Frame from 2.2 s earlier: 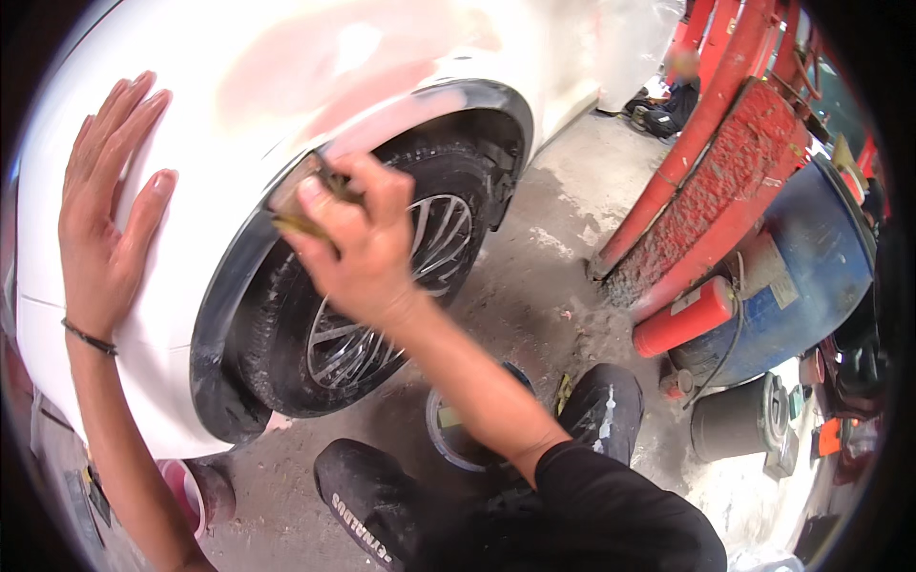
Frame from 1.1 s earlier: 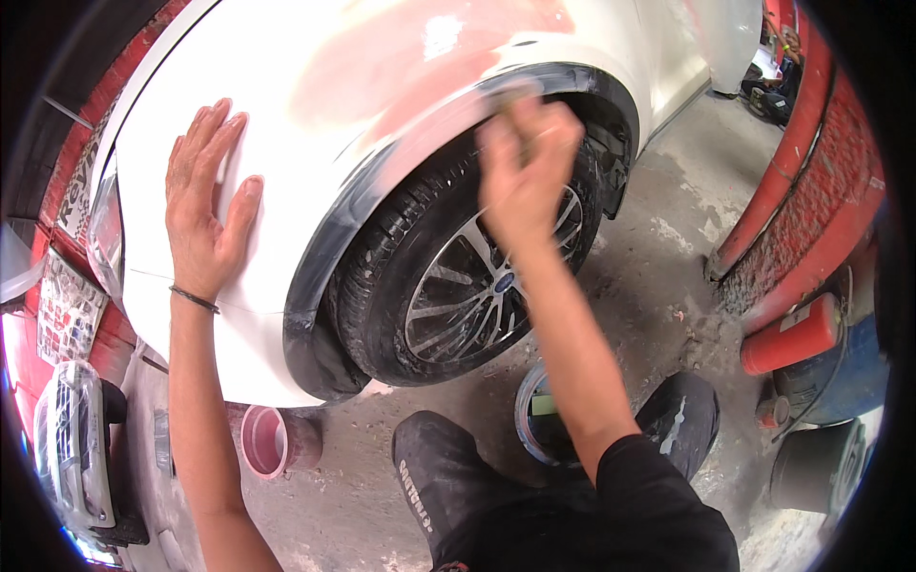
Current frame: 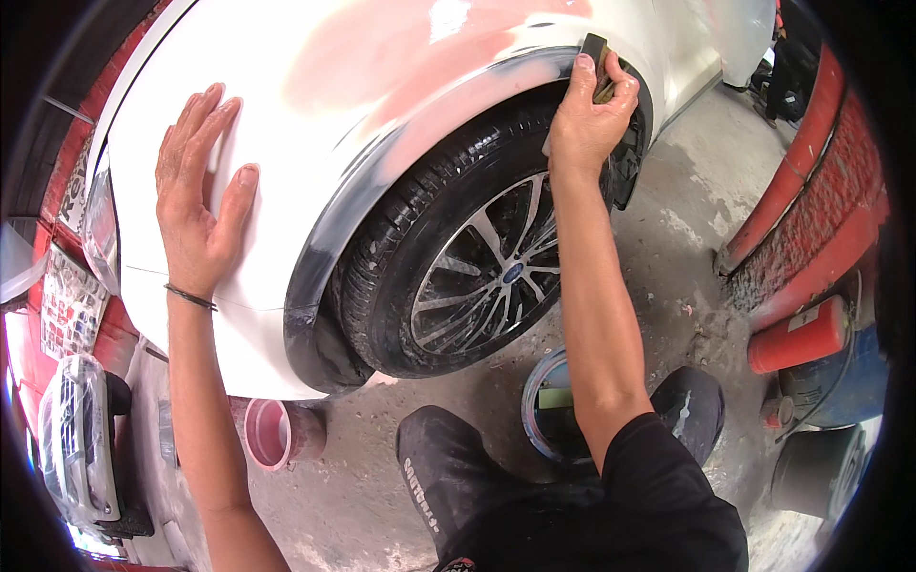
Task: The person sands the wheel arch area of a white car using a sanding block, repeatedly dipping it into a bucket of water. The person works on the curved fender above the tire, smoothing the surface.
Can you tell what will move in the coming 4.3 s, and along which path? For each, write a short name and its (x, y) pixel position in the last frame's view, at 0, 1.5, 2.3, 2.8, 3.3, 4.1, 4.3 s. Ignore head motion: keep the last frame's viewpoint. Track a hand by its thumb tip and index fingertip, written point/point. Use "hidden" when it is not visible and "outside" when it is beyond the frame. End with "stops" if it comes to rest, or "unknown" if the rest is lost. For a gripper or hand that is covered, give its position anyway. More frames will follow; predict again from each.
wooden sanding block: (603, 71) (581, 75) (345, 220) (570, 279) (586, 281) (581, 283) (598, 279)
folded black and yellow sandpaper: (594, 60) (572, 65) (352, 234) (563, 277) (580, 278) (575, 281) (592, 277)
left hand: (246, 167)/(238, 106) (244, 175)/(235, 111) (259, 157)/(249, 96) (427, 228)/(438, 134) (480, 178)/(501, 89) (496, 157)/(517, 80) (542, 130)/(565, 62)
right hand: (575, 62)/(593, 61) (557, 73)/(581, 62) (352, 256)/(348, 219) (554, 281)/(576, 260) (573, 282)/(594, 263) (564, 289)/(587, 269) (582, 283)/(605, 266)

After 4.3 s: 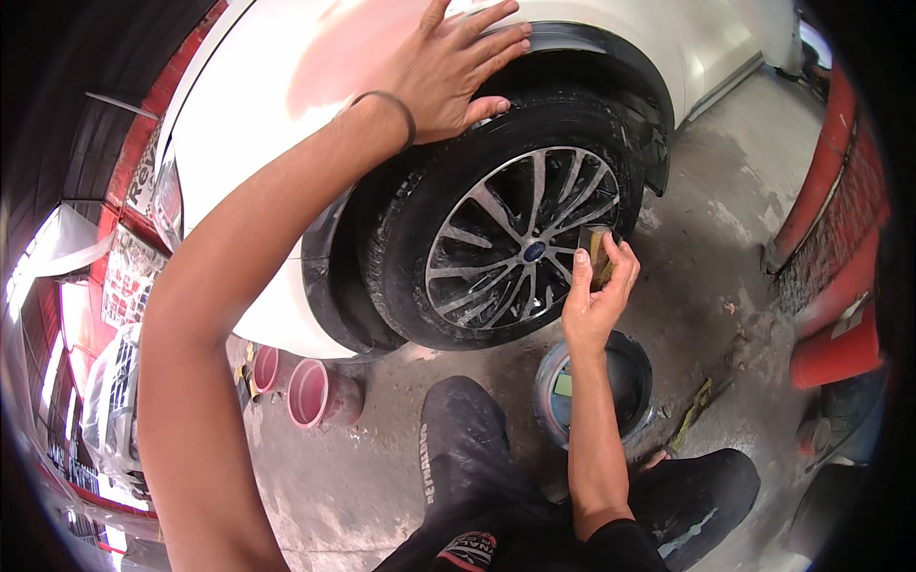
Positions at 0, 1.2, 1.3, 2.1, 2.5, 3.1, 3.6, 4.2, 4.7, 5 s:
wooden sanding block: (598, 252) (527, 42) (477, 93) (477, 91) (470, 101) (507, 66) (464, 89) (525, 217) (554, 296) (564, 327)
folded black and yellow sandpaper: (591, 249) (517, 36) (468, 92) (468, 89) (459, 95) (500, 59) (453, 82) (501, 202) (524, 276) (532, 305)
left hand: (511, 104)/(527, 38) (310, 104)/(309, 53) (310, 103)/(310, 53) (312, 97)/(312, 55) (312, 95)/(309, 52) (310, 100)/(293, 60) (305, 107)/(283, 64) (308, 105)/(300, 63) (297, 105)/(288, 70) (523, 328)/(508, 307)
right hand: (580, 254)/(606, 239) (498, 49)/(526, 30) (457, 109)/(476, 84) (458, 101)/(478, 75) (460, 101)/(479, 74) (479, 77)/(507, 57) (441, 99)/(468, 70) (588, 380)/(599, 379) (570, 378)/(579, 369) (545, 309)/(545, 292)

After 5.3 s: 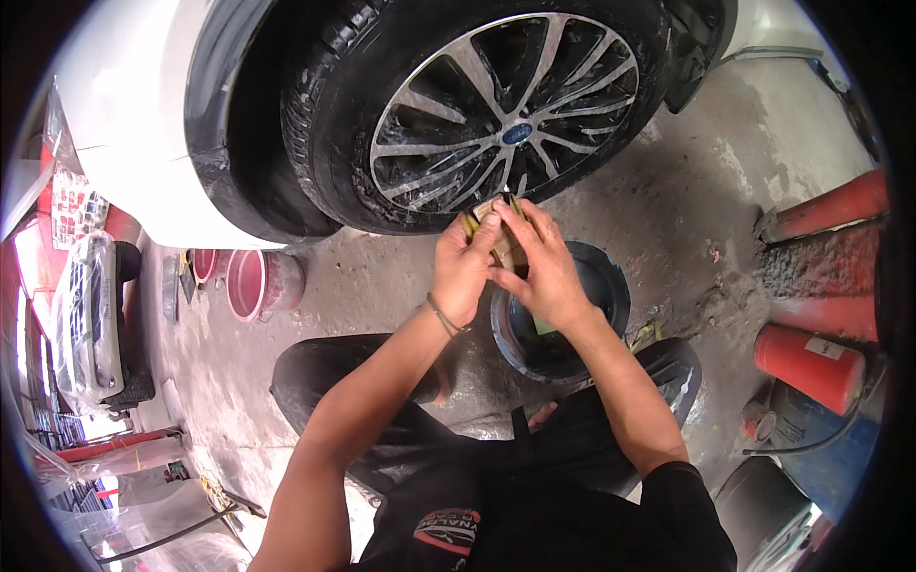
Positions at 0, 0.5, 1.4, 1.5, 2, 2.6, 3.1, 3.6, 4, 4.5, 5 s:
wooden sanding block: (501, 240) (542, 206) (511, 203) (514, 201) (523, 253) (578, 215) outside outside outside outside outside
folded black and yellow sandpaper: (490, 220) (472, 216) (483, 220) (492, 225) (529, 210) (606, 179) hidden outside outside outside outside
left hand: (491, 216)/(501, 208) (448, 211)/(464, 195) (459, 205)/(500, 179) (458, 199)/(498, 178) (533, 228)/(497, 173) (537, 259)/(509, 236) (547, 265)/(539, 251) (545, 266)/(536, 252) (536, 266)/(527, 257) stops
right hand: (499, 265)/(502, 205) (548, 206)/(544, 174) (506, 235)/(519, 198) (506, 229)/(520, 193) (539, 208)/(529, 197) (608, 176)/(602, 165) unknown

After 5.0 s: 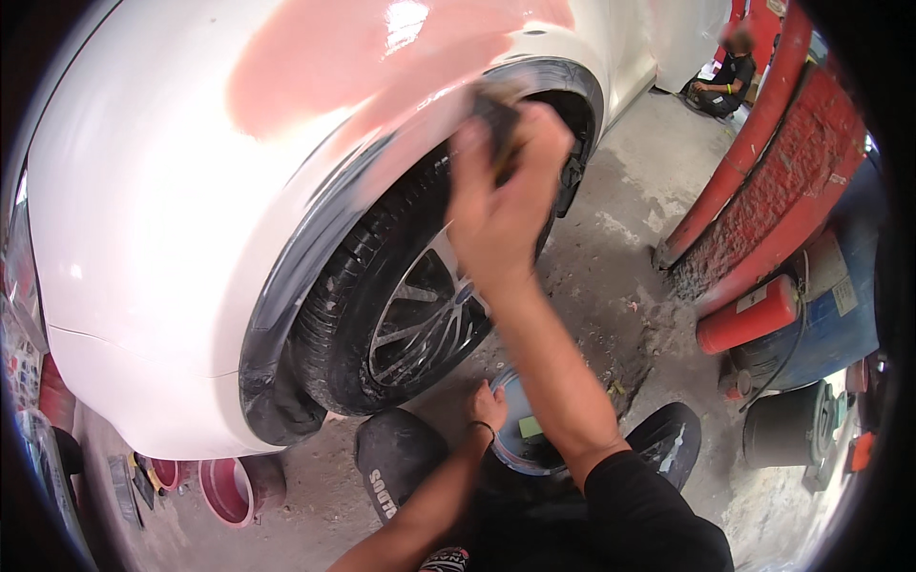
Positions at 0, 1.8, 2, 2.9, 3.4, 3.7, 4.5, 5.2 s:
wooden sanding block: (494, 114) (502, 115) (528, 92) (534, 130) (420, 158) (486, 170) (548, 118) (535, 130)
folded black and yellow sandpaper: (495, 126) (503, 126) (535, 95) (568, 93) (422, 184) (535, 100) (576, 77) (568, 94)
right hand: (468, 127)/(499, 124) (485, 113)/(511, 110) (509, 89)/(531, 92) (523, 100)/(545, 100) (420, 171)/(459, 143) (500, 109)/(526, 108) (530, 90)/(553, 85) (529, 104)/(551, 112)

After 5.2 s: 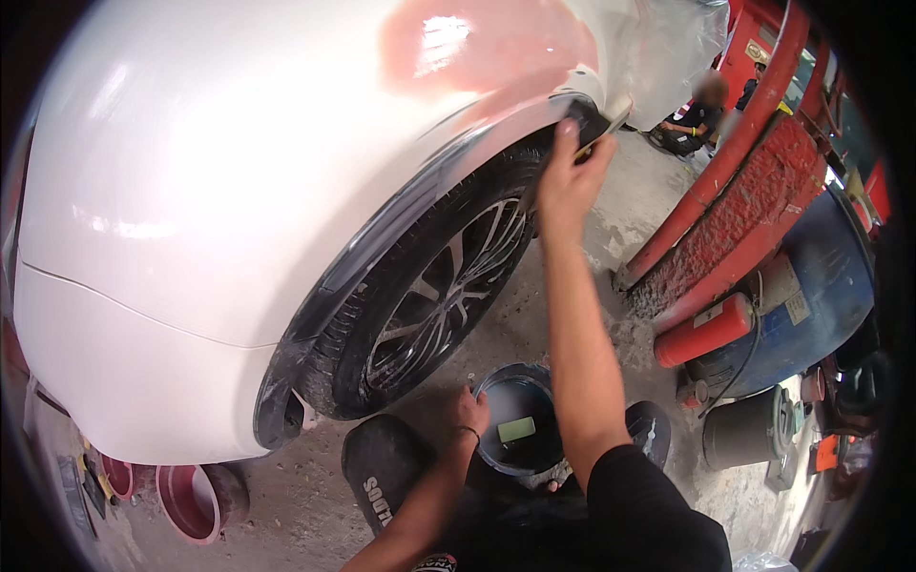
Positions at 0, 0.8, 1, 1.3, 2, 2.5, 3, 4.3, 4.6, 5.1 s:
wooden sanding block: (555, 150) (563, 134) (506, 146) (573, 181) (612, 315) (589, 296) (567, 303) (570, 311) (562, 311) (551, 314)
folded black and yellow sandpaper: (587, 124) (579, 121) (500, 159) (607, 138) (637, 290) (612, 277) (589, 279) (592, 289) (584, 286) (575, 283)
left hand: (487, 393)/(472, 391) (476, 393)/(460, 394) (475, 395)/(460, 391) (490, 392)/(478, 375) (518, 386)/(515, 394) (528, 58)/(552, 13) (540, 154)/(576, 100) (491, 200)/(524, 118) (533, 152)/(567, 95) (478, 233)/(510, 129)
right hand: (556, 128)/(568, 138) (549, 123)/(567, 122) (503, 153)/(536, 134) (589, 143)/(596, 151) (632, 288)/(627, 285) (605, 279)/(602, 277) (583, 280)/(579, 278) (586, 291)/(584, 287) (580, 288)/(576, 284) (569, 284)/(565, 280)

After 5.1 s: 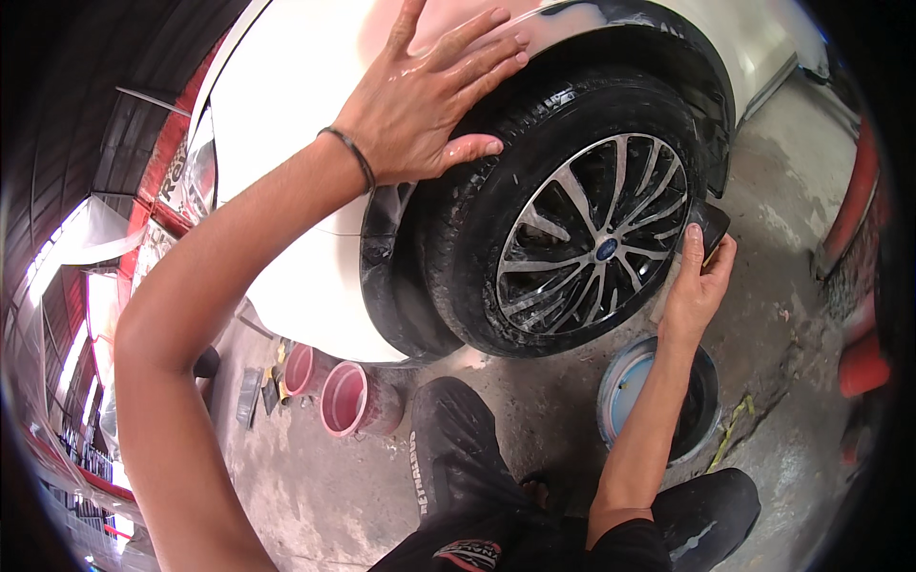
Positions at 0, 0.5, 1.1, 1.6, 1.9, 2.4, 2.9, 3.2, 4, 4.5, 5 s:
wooden sanding block: (678, 265) (650, 239) (439, 166) (474, 75) (471, 104) (484, 47) (469, 133) (494, 120) (464, 126) (476, 124) (500, 31)
folded black and yellow sandpaper: (707, 227) (663, 227) (453, 190) (483, 95) (481, 127) (493, 65) (469, 161) (496, 139) (469, 145) (486, 148) (505, 46)
left hand: (512, 152)/(527, 56) (422, 235)/(423, 149) (634, 401)/(619, 367) (589, 390)/(581, 371) (599, 375)/(586, 369) stops
right hand: (696, 227)/(698, 225) (646, 230)/(663, 215) (456, 174)/(448, 137) (466, 115)/(470, 74) (467, 131)/(467, 89) (469, 107)/(480, 64) (480, 145)/(483, 110) (493, 132)/(502, 98) (466, 135)/(488, 106) (491, 141)/(484, 104) (492, 84)/(493, 37)

